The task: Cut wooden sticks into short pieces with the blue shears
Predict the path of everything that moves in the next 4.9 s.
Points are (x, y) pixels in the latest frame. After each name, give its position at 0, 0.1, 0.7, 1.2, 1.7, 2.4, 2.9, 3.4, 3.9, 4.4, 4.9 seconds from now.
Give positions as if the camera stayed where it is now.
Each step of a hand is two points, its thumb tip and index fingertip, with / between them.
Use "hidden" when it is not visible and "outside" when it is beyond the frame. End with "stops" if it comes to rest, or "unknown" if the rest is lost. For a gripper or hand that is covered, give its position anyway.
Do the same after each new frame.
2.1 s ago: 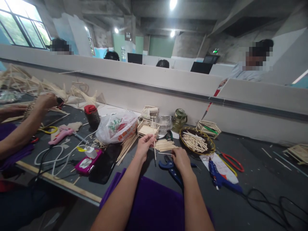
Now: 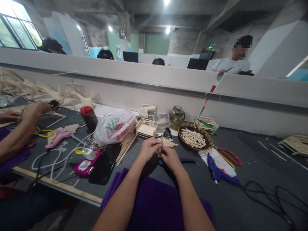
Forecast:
blue shears: (166, 164) (166, 164) (166, 164) (172, 166) (182, 157) (167, 149) (168, 152) (168, 151) (163, 163) (164, 168) (164, 168)
long wooden stick: (161, 143) (161, 143) (161, 144) (162, 144) (157, 143) (159, 143) (160, 146) (160, 145) (149, 143) (153, 145) (154, 143)
left hand: (162, 145)/(164, 146) (163, 145)/(165, 144) (164, 145)/(165, 145) (166, 146)/(167, 147) (162, 142)/(162, 143) (157, 146)/(160, 150) (157, 150)/(162, 152) (157, 149)/(162, 151) (150, 134)/(150, 133) (153, 136)/(153, 133) (156, 137)/(156, 136)
right hand: (161, 153)/(159, 154) (160, 153)/(158, 154) (161, 153)/(159, 154) (174, 174)/(174, 153) (185, 166)/(184, 153) (170, 159)/(169, 145) (169, 160)/(169, 157) (169, 159)/(168, 157) (162, 173)/(165, 157) (173, 153)/(172, 155) (176, 138)/(176, 137)

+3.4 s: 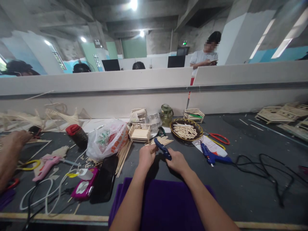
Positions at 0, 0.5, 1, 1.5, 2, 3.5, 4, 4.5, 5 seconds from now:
blue shears: (164, 150) (162, 163) (164, 167) stops
long wooden stick: (156, 146) (144, 147) (149, 148) (149, 146) hidden hidden hidden hidden hidden
long wooden stick: hidden hidden hidden hidden hidden (134, 152) (148, 143) (153, 143) (157, 145)
left hand: (154, 151)/(159, 152) (144, 139)/(144, 137) (147, 139)/(147, 137) (150, 140)/(150, 138) (141, 139)/(140, 137) (133, 158)/(133, 160) (148, 139)/(148, 137) (155, 140)/(154, 140) (156, 143)/(156, 142)
right hand: (167, 158)/(166, 155) (163, 173)/(163, 157) (170, 150)/(169, 152) (169, 136)/(169, 134) (166, 142)/(164, 143) (163, 147)/(161, 150) (163, 141)/(161, 140) (161, 143)/(162, 144) (160, 145)/(157, 146)

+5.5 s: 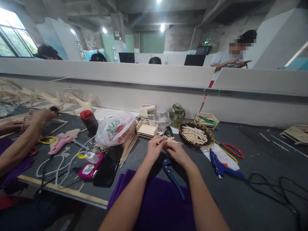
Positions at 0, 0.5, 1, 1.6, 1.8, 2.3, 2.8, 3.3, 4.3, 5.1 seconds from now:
blue shears: (167, 167) (167, 167) (167, 167) (167, 167) (167, 167) (171, 161) (171, 146) (170, 147) (168, 150) (164, 163)
long wooden stick: (164, 141) (163, 145) (162, 143) (168, 138) (167, 139) (153, 132) (157, 138) (160, 143) (160, 145) (150, 143)
left hand: (167, 141)/(168, 141) (161, 136)/(162, 136) (159, 135)/(159, 134) (170, 145)/(172, 143) (169, 143)/(171, 143) (155, 138)/(157, 137) (159, 142)/(162, 140) (159, 145)/(164, 145) (156, 149)/(160, 150) (151, 136)/(152, 134)
right hand: (166, 148)/(166, 152) (166, 147)/(166, 153) (164, 149)/(163, 150) (168, 152)/(167, 155) (171, 155)/(171, 153) (179, 168)/(177, 162) (177, 157)/(173, 143) (175, 157)/(172, 144) (170, 156)/(171, 156) (163, 167)/(165, 157)

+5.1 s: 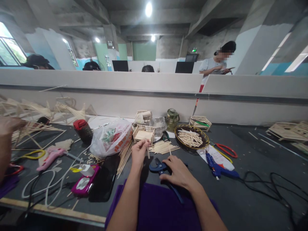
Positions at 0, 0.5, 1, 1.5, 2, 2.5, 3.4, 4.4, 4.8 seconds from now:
long wooden stick: (148, 150) (152, 151) (157, 153) hidden hidden hidden hidden hidden hidden
left hand: (149, 142)/(149, 140) (153, 143)/(153, 141) (158, 145)/(157, 143) (154, 145)/(154, 143) (146, 151)/(147, 150) (134, 155)/(131, 149) (132, 142)/(132, 143) (113, 116)/(112, 116) (130, 126)/(125, 117)
right hand: (162, 174)/(163, 163) (175, 152)/(176, 155) (164, 150)/(163, 148) (166, 150)/(167, 150) (173, 152)/(170, 151) (171, 153)/(168, 152) (169, 153)/(166, 153) stops

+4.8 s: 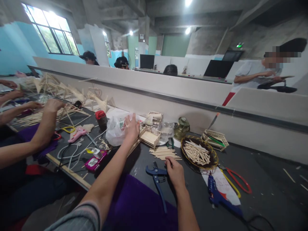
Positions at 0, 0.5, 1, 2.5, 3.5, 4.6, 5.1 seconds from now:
bundle of long wooden sticks: (133, 147) (134, 145) (134, 149) (135, 133) (131, 139) (165, 154) (174, 162)
left hand: (138, 126)/(135, 117) (136, 148)/(134, 141) (139, 148)/(139, 145) (138, 140)/(138, 137) (134, 144)/(134, 144) (165, 163)/(169, 156) (169, 171)/(172, 166)
right hand: (168, 161)/(165, 160) (169, 165)/(165, 163) (166, 173)/(163, 172) (163, 149)/(163, 148) (148, 143)/(150, 137) (160, 157)/(164, 148) (170, 150)/(171, 161)

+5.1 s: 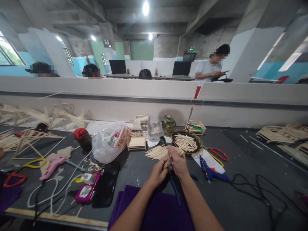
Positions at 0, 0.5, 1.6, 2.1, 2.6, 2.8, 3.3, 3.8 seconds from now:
bundle of long wooden sticks: (172, 158) (169, 155) (170, 164) (185, 138) (182, 136) (179, 139) stops
left hand: (170, 168)/(171, 163) (168, 165)/(169, 162) (168, 174)/(170, 176) (159, 158)/(161, 161) (157, 158)/(160, 161) (158, 159)/(160, 161) (166, 158)/(162, 146) (155, 160)/(171, 160)
right hand: (167, 148)/(170, 158) (167, 148)/(166, 148) (167, 166)/(166, 166) (181, 139)/(180, 140) (178, 134)/(178, 134) (179, 137)/(180, 136) (153, 164)/(153, 152) (164, 180)/(162, 159)

